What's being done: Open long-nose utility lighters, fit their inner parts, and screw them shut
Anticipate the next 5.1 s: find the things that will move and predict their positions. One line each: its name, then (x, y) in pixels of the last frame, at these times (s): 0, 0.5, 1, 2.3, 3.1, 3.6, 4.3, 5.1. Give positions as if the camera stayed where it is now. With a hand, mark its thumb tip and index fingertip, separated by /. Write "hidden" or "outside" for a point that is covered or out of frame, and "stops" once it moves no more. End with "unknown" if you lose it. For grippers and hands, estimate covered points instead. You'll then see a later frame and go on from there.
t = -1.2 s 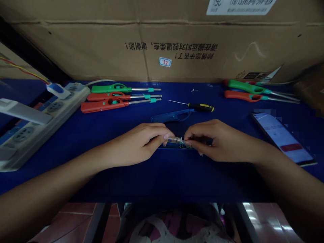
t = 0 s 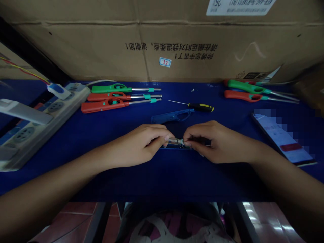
clear lighter fuel cartridge: (172, 141) (171, 142) (172, 144) (170, 137) (170, 135) (171, 135) (168, 142) (168, 139)
left hand: (168, 138)/(172, 148) (167, 138)/(175, 148) (167, 140)/(174, 149) (168, 134)/(171, 142) (169, 133)/(177, 136) (167, 137)/(177, 133) (166, 143)/(173, 142) (165, 143)/(172, 132)
right hand: (189, 144)/(187, 149) (189, 145)/(188, 150) (187, 147)/(185, 152) (185, 141)/(182, 145) (186, 139)/(185, 143) (186, 137)/(183, 139) (180, 140)/(178, 143) (182, 139)/(180, 142)

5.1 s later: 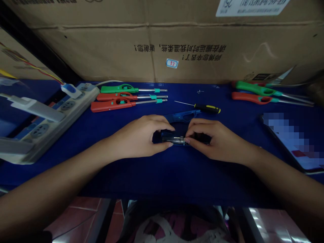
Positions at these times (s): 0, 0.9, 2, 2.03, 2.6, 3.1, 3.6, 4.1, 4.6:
left hand: (171, 143)/(177, 132) (170, 137)/(174, 134) (174, 139)/(178, 132) (175, 140)/(179, 134) (177, 144)/(179, 140) (177, 145)/(177, 140) (176, 143)/(178, 140) (178, 142)/(180, 140) (179, 140)/(179, 141)
right hand: (187, 139)/(185, 143) (188, 139)/(187, 142) (189, 133)/(188, 130) (189, 134)/(188, 131) (187, 134)/(187, 133) (187, 133)/(187, 134) (191, 134)/(186, 135) (186, 136)/(186, 135) (191, 138)/(184, 136)

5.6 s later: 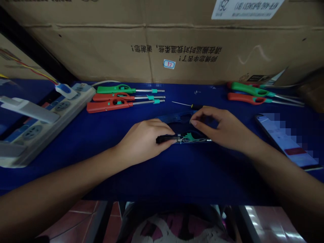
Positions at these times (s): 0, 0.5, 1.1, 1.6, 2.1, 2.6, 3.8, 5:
blue lighter cover shell: (176, 117) (176, 117) (176, 117) (176, 117) (176, 117) (176, 117) (176, 117) (179, 123)
left hand: (174, 140)/(177, 137) (172, 137)/(175, 134) (173, 141)/(181, 137) (171, 141)/(184, 140) (168, 141)/(185, 138) (166, 141)/(187, 139) (165, 123)/(172, 112) (171, 131)/(178, 118)
right hand: (192, 123)/(191, 125) (200, 136)/(197, 138) (202, 136)/(198, 139) (202, 136)/(199, 139) (202, 136)/(199, 138) (197, 137)/(194, 141) (209, 130)/(205, 133) (203, 120)/(202, 118)

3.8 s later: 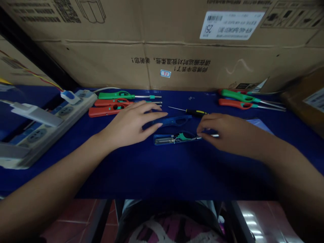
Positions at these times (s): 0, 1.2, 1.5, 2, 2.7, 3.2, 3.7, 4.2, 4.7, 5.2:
blue lighter cover shell: (172, 121) (174, 126) (174, 132) (174, 136) stops
left hand: (161, 126)/(168, 116) (167, 133)/(173, 122) (166, 138)/(173, 129) (165, 141)/(171, 134) (167, 142)/(172, 133) (166, 143)/(170, 135) stops
right hand: (201, 132)/(198, 135) (195, 123)/(194, 121) (195, 135)/(195, 131) (195, 142)/(196, 139) (195, 142)/(197, 141) (195, 140)/(194, 140) (192, 141)/(194, 142) (191, 141)/(194, 140) (190, 143)/(194, 143) (190, 139)/(193, 138)

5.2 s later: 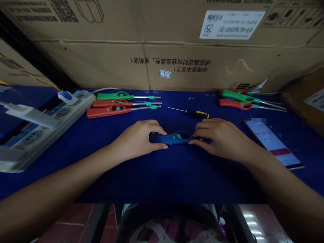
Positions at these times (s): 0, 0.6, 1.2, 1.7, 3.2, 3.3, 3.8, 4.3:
blue long-nose lighter body: (179, 140) (180, 136) (179, 139) (182, 131) (184, 129) (183, 126) (184, 120) (183, 128)
blue lighter cover shell: (172, 138) (174, 134) (173, 137) (175, 130) (177, 127) (175, 124) (176, 120) (176, 127)
left hand: (167, 146)/(168, 137) (166, 138)/(169, 133) (172, 142)/(168, 140) (168, 135)/(170, 129) (171, 131)/(171, 123) (167, 124)/(169, 118) (162, 115)/(169, 119) (166, 131)/(170, 122)
right hand: (191, 141)/(194, 140) (191, 138)/(192, 135) (185, 139)/(184, 137) (195, 131)/(190, 128) (191, 135)/(188, 131) (193, 134)/(192, 132) (199, 127)/(200, 130) (195, 129)/(196, 124)

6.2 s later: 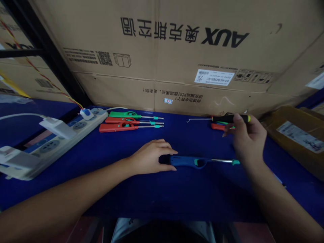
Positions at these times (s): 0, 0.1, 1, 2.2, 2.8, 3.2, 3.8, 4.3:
black and yellow screwdriver: (224, 119) (216, 121) (196, 128) (198, 132) (193, 138) (199, 135) (193, 141) (191, 142)
tiny metal screw: (188, 121) (179, 128) (166, 139) (171, 147) (170, 148) (175, 151) (174, 157) (174, 157)
left hand: (177, 171)/(179, 154) (179, 165)/(179, 149) (171, 143)/(171, 142) (173, 150)/(174, 150) (171, 149)/(172, 151) (177, 170)/(178, 150) (175, 168)/(178, 158) (175, 168)/(178, 158)
right hand: (232, 114)/(230, 120) (224, 112)/(224, 120) (204, 118)/(202, 125) (204, 122)/(202, 126) (199, 139)/(194, 134) (207, 127)/(201, 128) (198, 134)/(192, 137) (196, 137)/(191, 139)

